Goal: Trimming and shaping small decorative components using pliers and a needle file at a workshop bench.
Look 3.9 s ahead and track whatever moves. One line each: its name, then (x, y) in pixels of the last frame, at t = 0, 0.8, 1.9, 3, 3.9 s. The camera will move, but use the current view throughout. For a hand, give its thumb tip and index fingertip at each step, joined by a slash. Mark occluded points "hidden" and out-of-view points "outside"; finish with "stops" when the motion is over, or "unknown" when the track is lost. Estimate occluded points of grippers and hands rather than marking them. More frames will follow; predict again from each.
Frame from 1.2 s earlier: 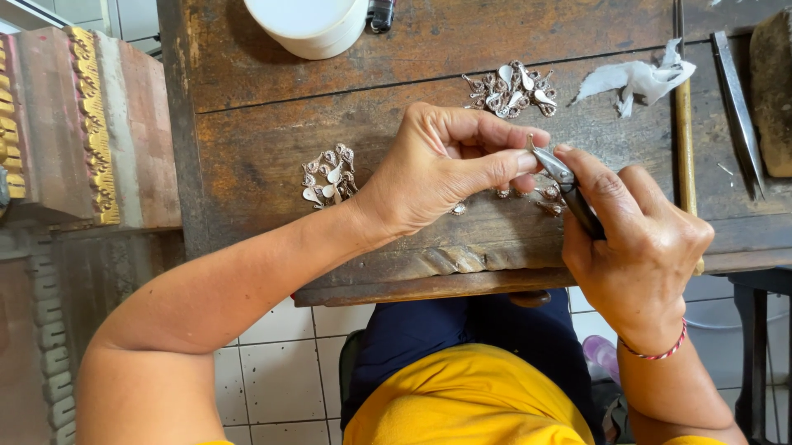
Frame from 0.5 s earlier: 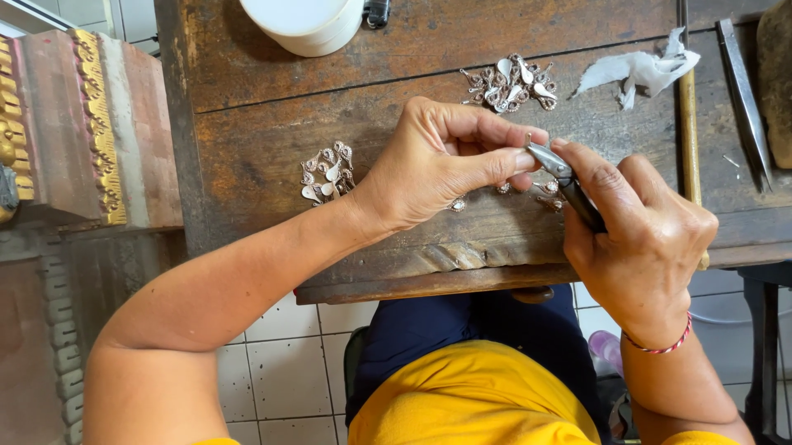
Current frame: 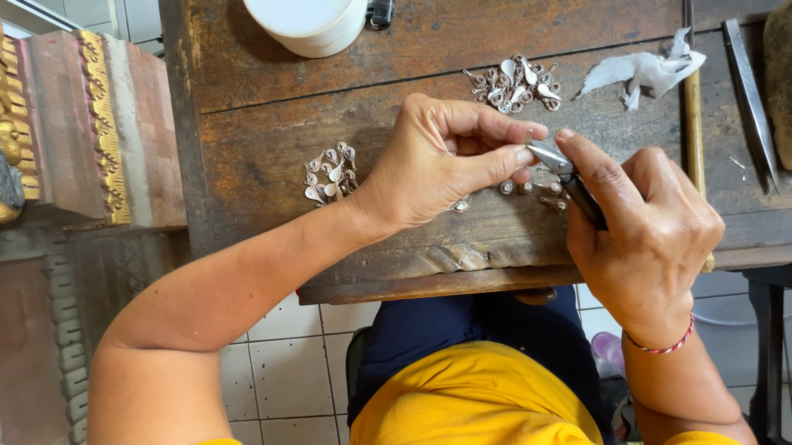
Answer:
black-handled metal pliers: (572, 182) (573, 183) (570, 187) (611, 185) (564, 222)
small silver ornament with wire stem: (530, 138) (530, 139) (531, 144) (538, 122) (555, 150)
left hand: (528, 159)/(534, 141) (531, 163)/(545, 138) (530, 170)/(544, 143) (531, 126)/(535, 114) (542, 158)/(554, 135)
right hand: (589, 179)/(568, 132) (593, 176)/(569, 139) (592, 187)/(565, 142) (591, 193)/(576, 149) (538, 260)/(517, 233)

